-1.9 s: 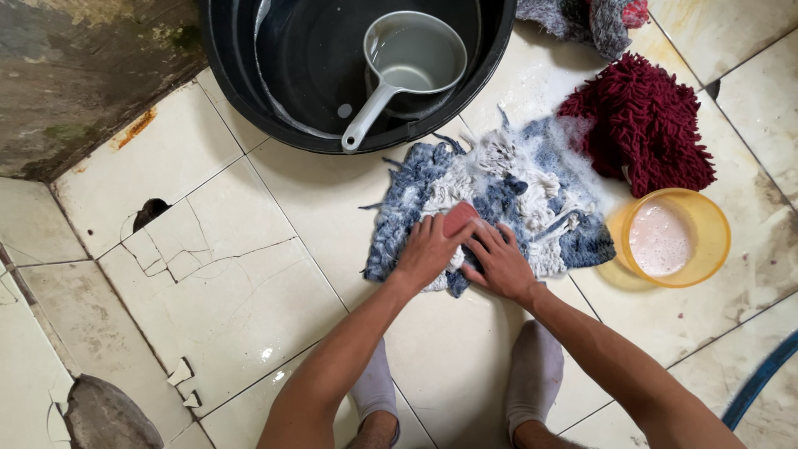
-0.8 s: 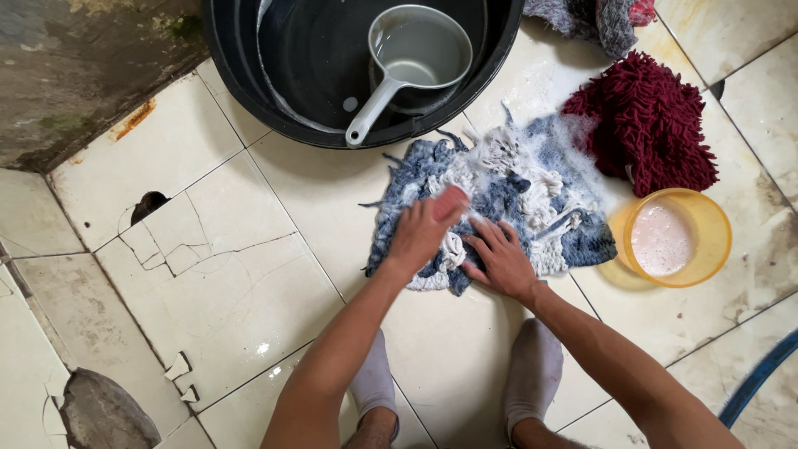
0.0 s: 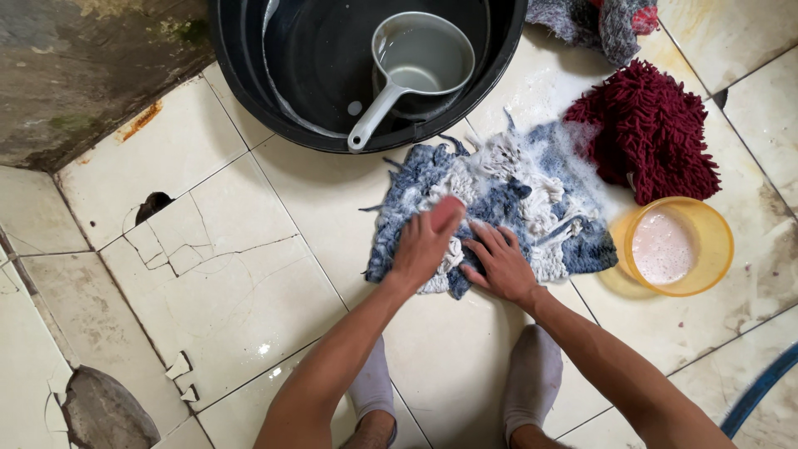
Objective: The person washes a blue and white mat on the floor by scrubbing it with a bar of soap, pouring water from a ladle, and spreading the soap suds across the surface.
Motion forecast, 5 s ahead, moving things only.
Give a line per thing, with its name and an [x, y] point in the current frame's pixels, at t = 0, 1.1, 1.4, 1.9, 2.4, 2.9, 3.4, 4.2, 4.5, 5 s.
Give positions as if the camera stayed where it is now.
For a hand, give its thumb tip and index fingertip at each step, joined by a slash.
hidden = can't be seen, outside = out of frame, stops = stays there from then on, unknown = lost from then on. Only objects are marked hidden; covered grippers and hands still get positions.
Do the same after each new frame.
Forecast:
red scrub brush: [444, 217] [433, 270] [397, 245] [393, 249] [397, 261] [420, 266] [434, 256] [410, 203] [455, 237] [459, 237]
left hand: [439, 235]/[458, 208] [423, 284]/[447, 265] [395, 264]/[418, 243] [394, 267]/[415, 248] [400, 279]/[418, 263] [412, 278]/[440, 265] [425, 270]/[450, 252] [415, 229]/[433, 205] [452, 257]/[474, 236] [453, 256]/[476, 236]
right hand: [463, 266]/[466, 240] [460, 273]/[460, 243] [458, 267]/[460, 244] [457, 267]/[461, 245] [460, 266]/[462, 241] [462, 269]/[462, 241] [463, 269]/[463, 239] [460, 264]/[461, 235] [461, 265]/[474, 224] [460, 268]/[481, 210]

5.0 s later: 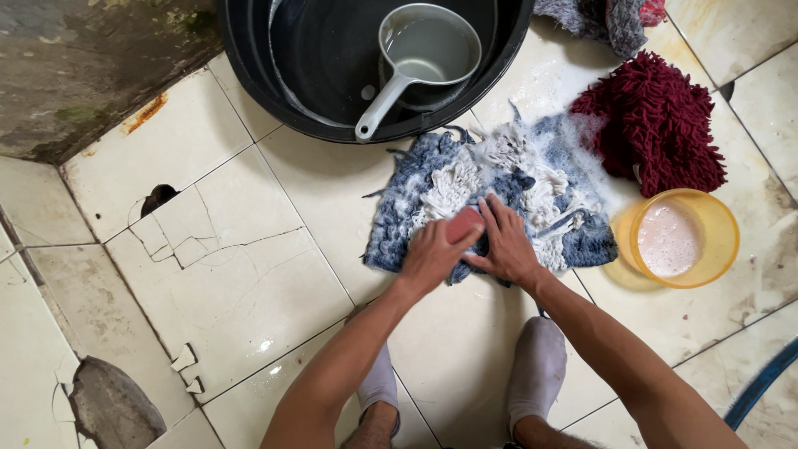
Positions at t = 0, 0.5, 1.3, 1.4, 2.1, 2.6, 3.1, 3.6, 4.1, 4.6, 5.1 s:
red scrub brush: [461, 227] [449, 209] [416, 196] [402, 199] [404, 195] [411, 197] [459, 240] [448, 258] [453, 269] [400, 229] [348, 206]
left hand: [455, 246]/[478, 226] [442, 229]/[465, 208] [419, 220]/[432, 194] [412, 220]/[420, 192] [415, 215]/[422, 191] [413, 218]/[426, 191] [446, 256]/[479, 245] [438, 273]/[468, 259] [449, 289]/[472, 271] [411, 238]/[403, 248] [365, 219]/[361, 192]
right hand: [462, 258]/[483, 201] [462, 253]/[484, 207] [499, 220]/[517, 186] [498, 226]/[515, 191] [488, 226]/[487, 193] [491, 227]/[492, 194] [493, 228]/[493, 196] [474, 246]/[467, 216] [465, 262]/[460, 224] stops

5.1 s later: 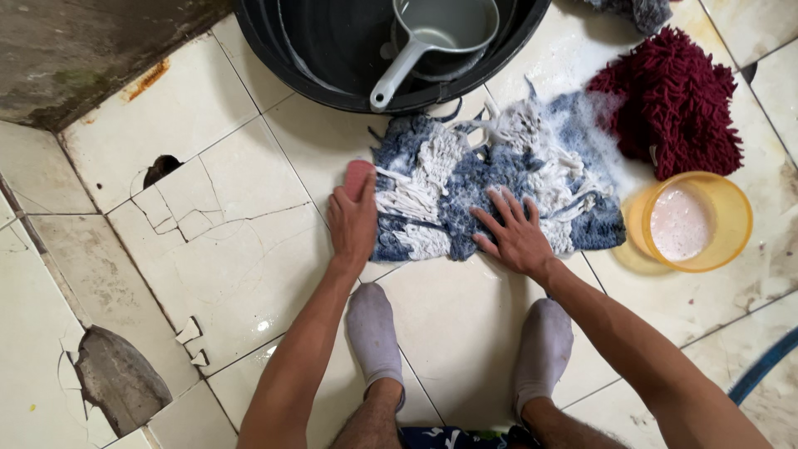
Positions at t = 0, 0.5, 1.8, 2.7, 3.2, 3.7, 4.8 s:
red scrub brush: [357, 183] [394, 200] [313, 176] [414, 216] [453, 239] [443, 220] [401, 183]
left hand: [373, 197]/[370, 170] [403, 213]/[408, 191] [308, 166]/[297, 155] [416, 235]/[428, 210] [445, 256]/[469, 238] [439, 238]/[459, 217] [400, 204]/[416, 180]

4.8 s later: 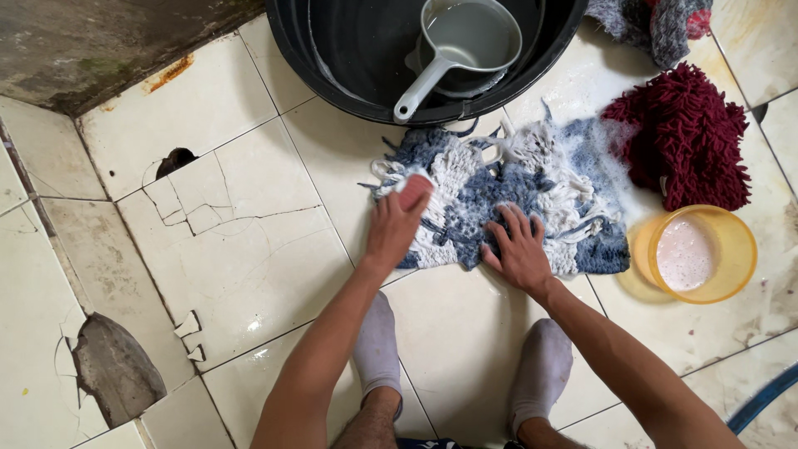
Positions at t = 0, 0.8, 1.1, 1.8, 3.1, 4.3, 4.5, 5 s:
red scrub brush: [413, 196] [398, 187] [354, 172] [426, 231] [428, 254] [462, 253] [433, 231] [467, 229]
left hand: [410, 216]/[428, 193] [405, 207]/[412, 183] [372, 184]/[368, 162] [429, 252]/[444, 230] [429, 273]/[443, 253] [457, 269]/[478, 252] [442, 248]/[455, 229] [456, 243]/[485, 230]
right hand: [484, 247]/[489, 226] [482, 249]/[488, 228] [484, 250]/[491, 229] [484, 249]/[490, 228] [487, 250]/[490, 228] [494, 245]/[509, 211] [494, 245]/[510, 210] [505, 240]/[510, 209]

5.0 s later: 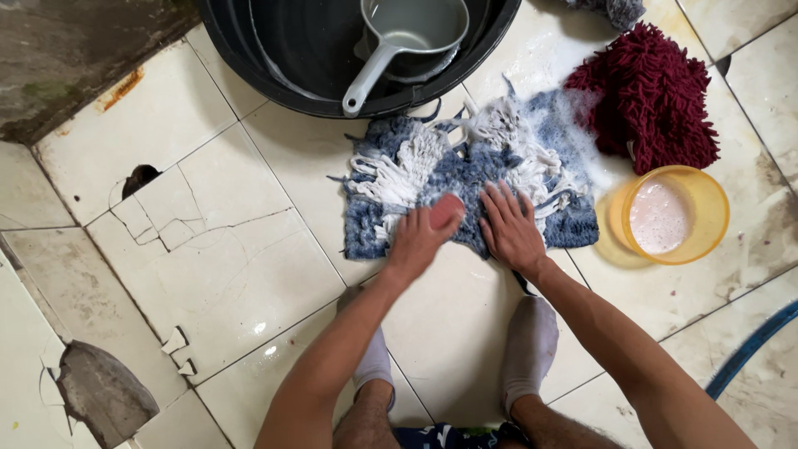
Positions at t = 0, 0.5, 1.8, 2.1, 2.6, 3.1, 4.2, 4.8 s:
red scrub brush: [443, 215] [456, 221] [440, 170] [462, 208] [424, 177] [382, 170] [463, 280] [470, 282]
left hand: [434, 230]/[461, 214] [446, 232]/[476, 217] [431, 190]/[462, 168] [451, 221]/[484, 205] [433, 198]/[444, 173] [391, 193]/[403, 170] [461, 312]/[473, 279] [479, 291]/[477, 251]
right hand: [482, 222]/[484, 191] [482, 223]/[484, 193] [489, 223]/[489, 197] [489, 223]/[492, 195] [489, 224]/[492, 198] [489, 228]/[491, 200] [521, 255]/[533, 213] [521, 241]/[532, 213]

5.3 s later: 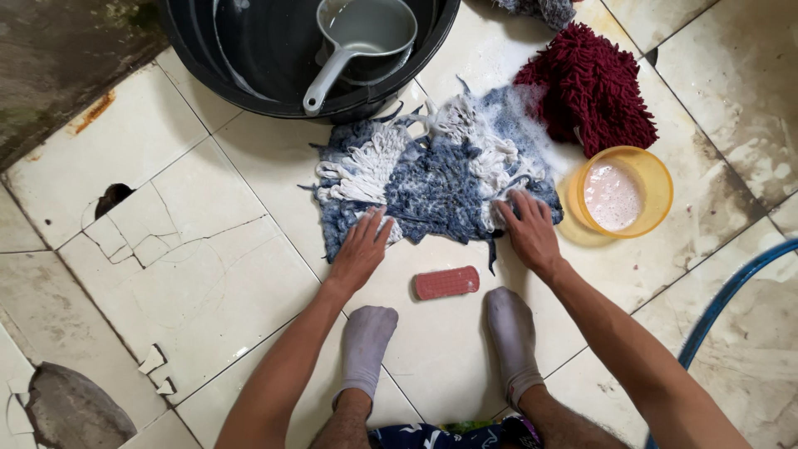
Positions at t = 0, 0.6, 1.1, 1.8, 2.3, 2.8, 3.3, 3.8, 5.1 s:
blue and white woven mat: [435, 175] [430, 172] [431, 167] [442, 182] [424, 170] [425, 165] [420, 169] [421, 170] [417, 161]
left hand: [374, 244]/[388, 217] [364, 244]/[368, 225] [356, 225]/[356, 216] [338, 191]/[329, 195] [332, 160]/[327, 155] [335, 157]/[329, 144] [323, 209]/[306, 212] [336, 230]/[313, 218] [315, 202]/[305, 188]
right hand: [512, 221]/[496, 199] [523, 217]/[513, 195] [534, 203]/[536, 185] [552, 149]/[559, 146] [518, 110]/[528, 111] [517, 110]/[524, 103] [514, 187]/[542, 170] [527, 190]/[540, 183] [529, 178]/[539, 172]

